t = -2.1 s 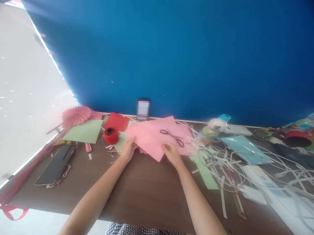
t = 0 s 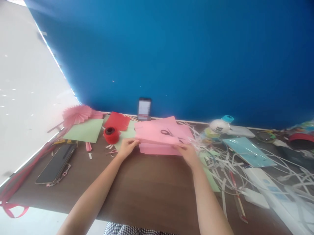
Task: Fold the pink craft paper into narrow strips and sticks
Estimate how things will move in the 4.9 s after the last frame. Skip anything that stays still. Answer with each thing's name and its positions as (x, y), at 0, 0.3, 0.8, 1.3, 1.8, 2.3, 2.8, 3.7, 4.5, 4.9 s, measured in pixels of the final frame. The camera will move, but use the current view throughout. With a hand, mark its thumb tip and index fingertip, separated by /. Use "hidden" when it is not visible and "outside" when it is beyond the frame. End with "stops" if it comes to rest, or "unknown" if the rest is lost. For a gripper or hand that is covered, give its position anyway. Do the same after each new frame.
folded pink paper: (157, 139) (157, 139) (156, 139) (155, 140) (154, 141) (154, 141) (153, 146) (153, 149) (152, 155) (150, 155)
left hand: (139, 141)/(140, 143) (139, 140)/(139, 141) (140, 141)/(140, 139) (141, 141)/(138, 134) (140, 140)/(139, 139) (139, 139)/(139, 138) (143, 143)/(144, 142) (142, 141)/(142, 135) (145, 144)/(140, 142) (145, 144)/(144, 137)
right hand: (173, 145)/(172, 145) (172, 144)/(171, 143) (172, 143)/(171, 142) (171, 144)/(172, 141) (172, 142)/(174, 137) (168, 143)/(169, 139) (157, 147)/(155, 149) (159, 147)/(157, 148) (152, 149)/(152, 152) (151, 149)/(153, 154)

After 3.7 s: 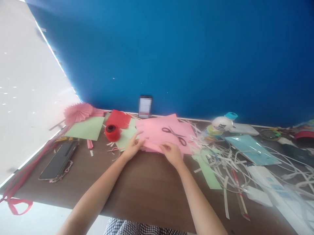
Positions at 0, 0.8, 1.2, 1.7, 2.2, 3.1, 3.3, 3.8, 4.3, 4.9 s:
folded pink paper: (155, 146) (153, 152) (152, 153) (152, 153) (150, 146) (147, 137) (148, 137) (146, 137) (147, 137) (149, 141)
left hand: (143, 139)/(143, 132) (147, 141)/(141, 140) (146, 141)/(145, 134) (149, 144)/(149, 136) (149, 144)/(150, 139) (150, 145)/(150, 141) (151, 146)/(151, 142) (151, 147)/(151, 140) (153, 150)/(150, 135) (143, 142)/(144, 133)
right hand: (160, 145)/(159, 146) (154, 146)/(154, 150) (152, 146)/(154, 151) (152, 146)/(153, 150) (152, 146)/(154, 148) (152, 148)/(154, 151) (154, 147)/(154, 151) (153, 146)/(152, 151) (154, 145)/(154, 147) (160, 150)/(160, 151)

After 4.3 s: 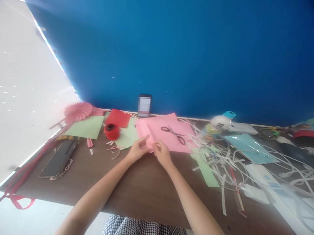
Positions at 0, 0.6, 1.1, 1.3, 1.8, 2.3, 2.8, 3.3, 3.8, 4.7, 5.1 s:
folded pink paper: (147, 136) (148, 140) (154, 149) (156, 150) (156, 149) (156, 148) (155, 148) (155, 150) (156, 149) (155, 145) (156, 149)
left hand: (152, 149)/(149, 134) (143, 141)/(144, 132) (147, 152)/(147, 152) (147, 153)/(148, 153) (144, 150)/(143, 153) (142, 146)/(139, 149) (142, 146)/(135, 147) (142, 146)/(138, 147) (141, 144)/(138, 145) (142, 142)/(139, 138) (143, 143)/(143, 138)
right hand: (153, 144)/(153, 146) (159, 148)/(159, 150) (158, 155)/(156, 154) (163, 157)/(159, 157) (170, 157)/(167, 158) (171, 151)/(172, 156) (169, 149)/(174, 153) (170, 151)/(174, 154) (171, 153)/(173, 157) (170, 153)/(171, 155) (169, 151)/(169, 151)

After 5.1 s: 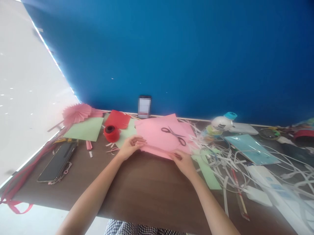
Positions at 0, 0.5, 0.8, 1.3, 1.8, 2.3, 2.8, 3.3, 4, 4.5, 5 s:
folded pink paper: (156, 151) (159, 149) (158, 152) (157, 153) (159, 154) (158, 151) (159, 152) (158, 151) (158, 151) (156, 151) (146, 147)
left hand: (143, 145)/(143, 139) (145, 149)/(148, 148) (143, 151)/(145, 155) (140, 152)/(145, 154) (149, 155)/(149, 156) (150, 154)/(150, 154) (145, 151)/(144, 152) (142, 146)/(139, 148) (141, 145)/(139, 144) (140, 139)/(139, 137) (146, 142)/(148, 141)
right hand: (170, 153)/(170, 153) (175, 153)/(170, 152) (174, 157)/(169, 158) (180, 163)/(172, 161) (174, 159)/(172, 162) (166, 157)/(163, 158) (176, 158)/(174, 160) (177, 155)/(177, 159) (174, 152)/(178, 156) (175, 157)/(173, 160) (156, 156)/(157, 161)

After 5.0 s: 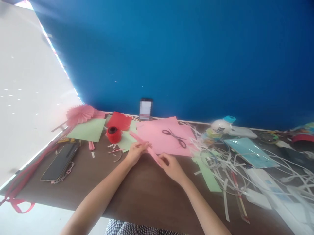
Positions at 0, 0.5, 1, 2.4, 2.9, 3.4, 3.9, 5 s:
folded pink paper: (147, 148) (146, 149) (149, 153) (154, 150) (153, 149) (152, 161) (152, 161) (152, 152)
left hand: (148, 144)/(149, 143) (143, 139)/(146, 139) (136, 134)/(139, 134) (155, 153)/(159, 150) (154, 149)/(158, 148) (148, 143)/(151, 144) (154, 152)/(156, 148) (152, 147)/(153, 142)
right hand: (157, 157)/(158, 162) (152, 154)/(152, 162) (154, 157)/(155, 165) (155, 157)/(154, 158) (155, 156)/(156, 161) (154, 162)/(149, 159) (156, 163)/(150, 159) (152, 157)/(155, 153)

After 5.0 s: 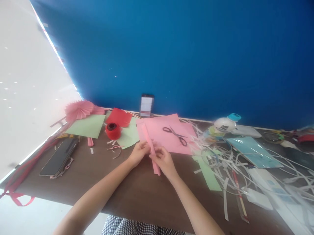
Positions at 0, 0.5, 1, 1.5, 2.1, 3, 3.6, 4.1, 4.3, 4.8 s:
folded pink paper: (152, 149) (153, 154) (151, 156) (154, 145) (158, 145) (152, 142) (148, 145) (146, 146) (148, 152) (150, 154)
left hand: (152, 145)/(154, 140) (151, 143)/(153, 140) (152, 144)/(156, 143) (152, 145)/(157, 145) (157, 150)/(158, 153) (142, 136)/(141, 132) (135, 133)/(137, 133) (134, 131)/(137, 130) (139, 134)/(141, 133) (138, 134)/(143, 133)
right hand: (152, 154)/(155, 151) (152, 154)/(155, 153) (155, 155)/(151, 154) (156, 150)/(156, 154) (160, 149)/(159, 150) (164, 148)/(164, 147) (160, 149)/(158, 146) (157, 153)/(156, 152) (155, 156)/(153, 156) (154, 157)/(151, 160)

